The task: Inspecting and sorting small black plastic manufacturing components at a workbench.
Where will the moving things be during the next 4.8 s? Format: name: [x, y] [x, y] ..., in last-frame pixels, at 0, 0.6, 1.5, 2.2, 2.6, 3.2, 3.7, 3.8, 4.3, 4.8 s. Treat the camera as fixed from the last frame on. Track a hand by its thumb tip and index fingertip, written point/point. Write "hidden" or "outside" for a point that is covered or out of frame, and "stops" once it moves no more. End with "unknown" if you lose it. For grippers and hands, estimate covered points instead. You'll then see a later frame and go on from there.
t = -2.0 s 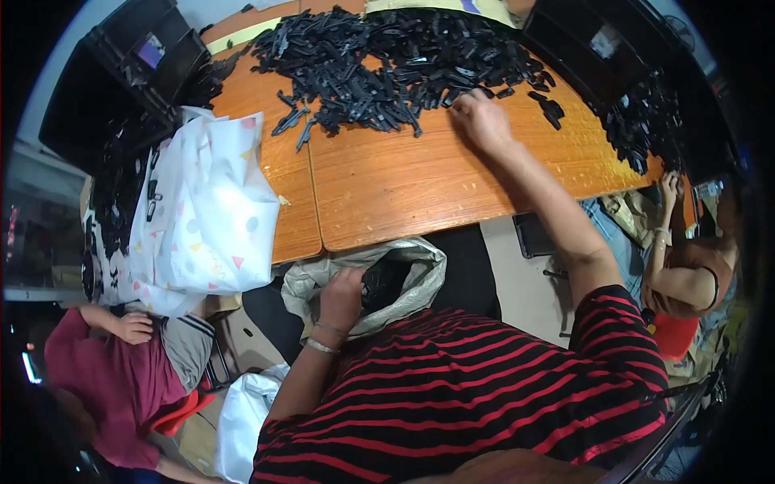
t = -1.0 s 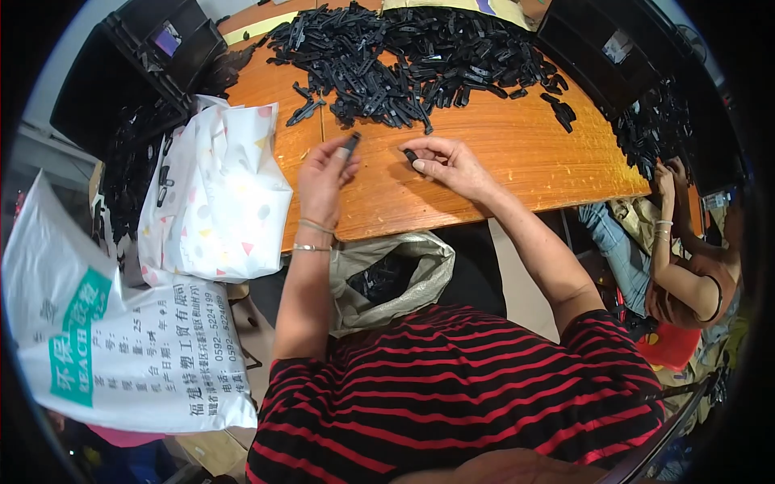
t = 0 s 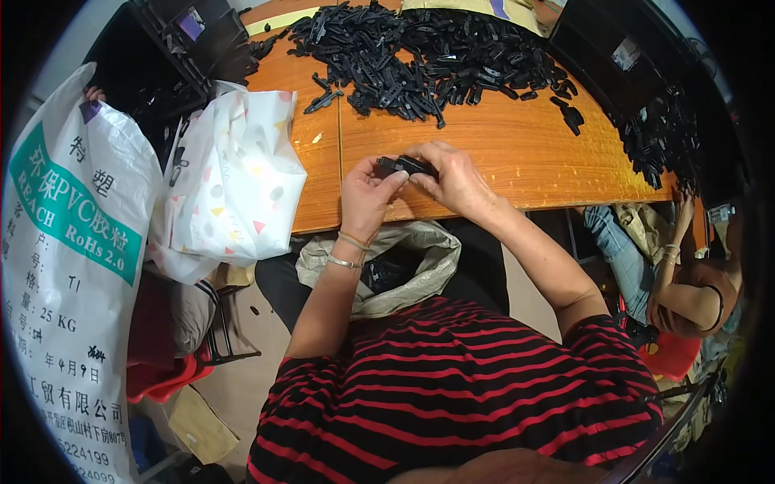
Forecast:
black plastic clip lever: [387, 167] [388, 168] [390, 170] [391, 176] [391, 179] [391, 178] [372, 203] [388, 189] [379, 183] [381, 185]
black plastic clip cover: [415, 166] [406, 168] [404, 168] [403, 175] [406, 178] [406, 178] [447, 157] [417, 170] [402, 183] [403, 185]
left hand: [402, 172]/[397, 159] [398, 175]/[396, 159] [401, 176]/[395, 157] [405, 181]/[400, 168] [403, 186]/[397, 170] [397, 187]/[393, 173] [376, 193]/[376, 189] [383, 188]/[385, 180] [391, 189]/[387, 178] [391, 190]/[388, 180]
right hand: [418, 174]/[411, 151] [415, 177]/[410, 159] [417, 175]/[407, 157] [403, 183]/[407, 168] [405, 191]/[408, 171] [409, 188]/[412, 174] [437, 165]/[446, 156] [419, 180]/[425, 167] [407, 192]/[403, 175] [405, 194]/[404, 179]

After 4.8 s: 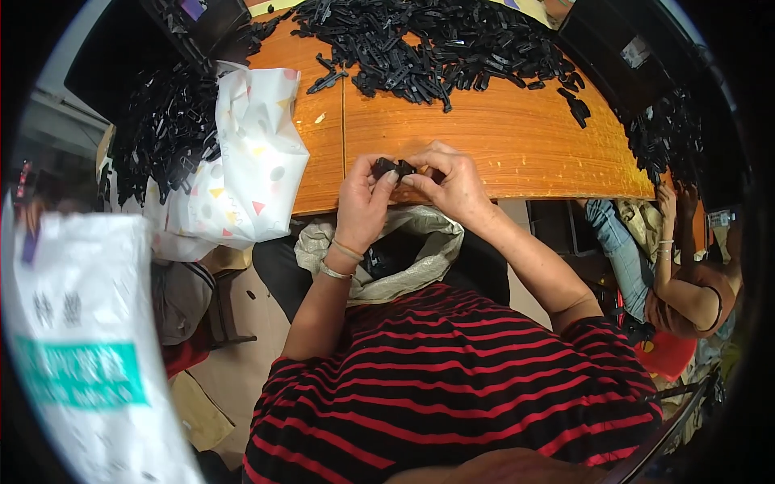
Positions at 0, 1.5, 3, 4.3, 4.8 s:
black plastic clip lever: [323, 83] [323, 83] [323, 83] [381, 122] [386, 128]
black plastic clip cover: hidden hidden hidden [491, 92] [421, 102]
left hand: [395, 173]/[392, 162] [399, 176]/[392, 158] [325, 108]/[315, 89] [371, 131]/[367, 124] [374, 128]/[378, 126]
right hand: [410, 178]/[409, 162] [401, 182]/[404, 158] [405, 248]/[412, 231] [483, 91]/[492, 91] [429, 107]/[433, 97]

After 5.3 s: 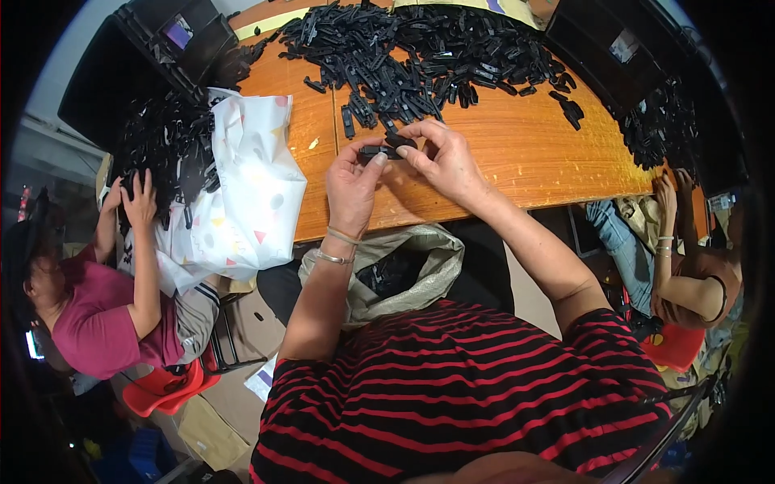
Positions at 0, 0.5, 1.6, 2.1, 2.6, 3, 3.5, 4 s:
black plastic clip lever: [348, 121] [348, 121] [348, 121] [369, 142] [390, 162] [393, 160] [383, 162] [385, 165]
black plastic clip cover: hidden hidden hidden [469, 99] [467, 108] [430, 138] [406, 151] [396, 161]
left hand: [384, 157]/[379, 140] [389, 158]/[374, 128] [365, 183]/[364, 173] [351, 133]/[355, 128] [381, 168]/[378, 158] [393, 167]/[388, 156] [396, 166]/[391, 149] [399, 171]/[389, 144]
right hand: [402, 153]/[404, 140] [400, 158]/[394, 142] [402, 264]/[404, 243] [476, 101]/[471, 91] [460, 111]/[468, 104] [428, 138]/[427, 119] [411, 163]/[412, 146] [408, 169]/[406, 153]

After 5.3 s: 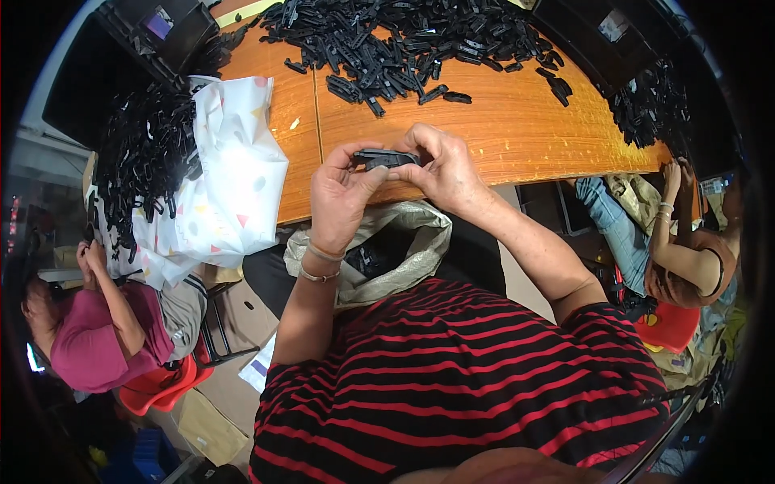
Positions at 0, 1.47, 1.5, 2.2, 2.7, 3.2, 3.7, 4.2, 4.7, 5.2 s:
black plastic clip lever: hidden [337, 93] [336, 94] [359, 136] [368, 129] [360, 129] [365, 139] hidden hidden hidden
black plastic clip cover: [432, 94] [426, 118] [423, 125] [374, 110] [386, 112] [380, 127] [371, 135] hidden hidden hidden
black plastic clip cover: [457, 98] [457, 98] [457, 98] [457, 98] [457, 98] [457, 98] [457, 98] [457, 98] [450, 98] [425, 103]
left hand: [383, 164]/[379, 146] [336, 100]/[335, 85] [336, 101]/[334, 86] [354, 111]/[362, 108] [370, 133]/[365, 114] [368, 135]/[360, 117] [377, 148]/[360, 126] [377, 176]/[370, 162] [353, 161]/[350, 147] [347, 119]/[342, 108]
right hand: [390, 173]/[404, 151] [430, 122]/[425, 107] [430, 130]/[424, 114] [386, 112]/[378, 96] [389, 120]/[384, 111] [388, 136]/[379, 115] [380, 149]/[376, 116] [374, 195]/[389, 174] [457, 113]/[451, 104] [426, 106]/[426, 96]

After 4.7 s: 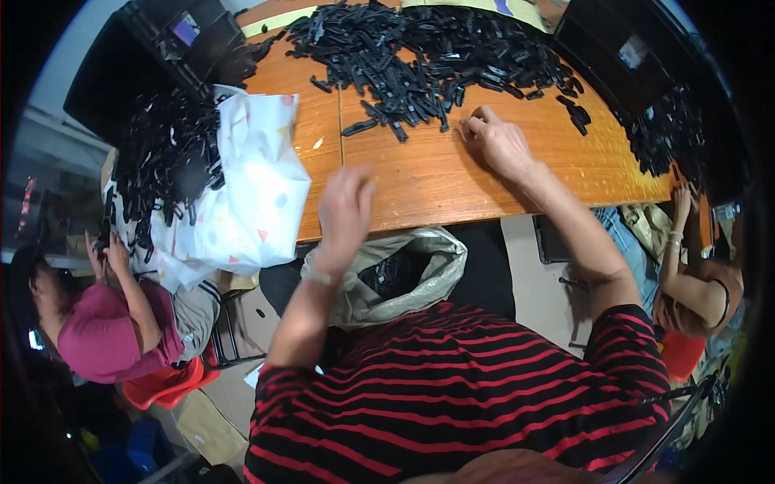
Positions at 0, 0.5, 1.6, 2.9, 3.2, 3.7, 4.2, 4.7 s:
black plastic clip lever: [358, 127] [363, 137] [385, 168] hidden hidden hidden hidden hidden
black plastic clip cover: [467, 125] [443, 131] [395, 160] hidden hidden hidden hidden hidden
black plastic clip lever: hidden hidden hidden [391, 135] [395, 143] [387, 160] [389, 170] [391, 171]
black plastic clip cover: hidden hidden hidden hidden [454, 108] [428, 145] [406, 166] [413, 166]
left hand: [371, 184]/[369, 171] [366, 142]/[361, 131] [385, 168]/[381, 145] [380, 136]/[384, 125] [383, 140]/[384, 131] [386, 164]/[380, 155] [399, 173]/[397, 157] [399, 175]/[395, 157]
right hand: [474, 139]/[468, 130] [444, 134]/[444, 123] [398, 173]/[399, 147] [459, 108]/[453, 103] [461, 110]/[456, 100] [436, 151]/[426, 134] [417, 167]/[404, 153] [412, 171]/[407, 156]

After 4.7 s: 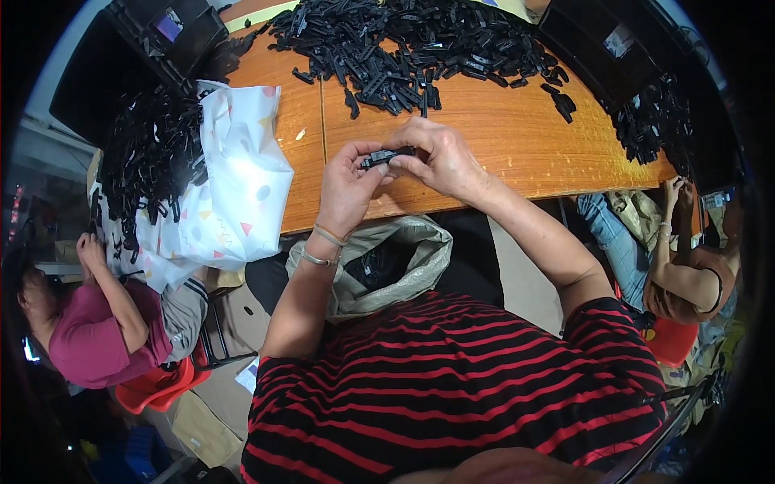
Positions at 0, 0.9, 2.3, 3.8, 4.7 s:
black plastic clip lever: [378, 160] [383, 187] hidden hidden hidden
black plastic clip cover: [400, 154] [392, 184] hidden hidden hidden
black plastic clip lever: hidden hidden [402, 130] [397, 175] [412, 179]
black plastic clip cover: hidden hidden hidden [449, 155] [409, 157]
left hand: [386, 164]/[382, 146] [382, 200]/[381, 180] [397, 141]/[388, 136] [394, 169]/[399, 158] [404, 166]/[402, 146]
right hand: [399, 159]/[393, 144] [393, 202]/[402, 180] [436, 115]/[442, 106] [456, 148]/[457, 143] [415, 167]/[418, 154]

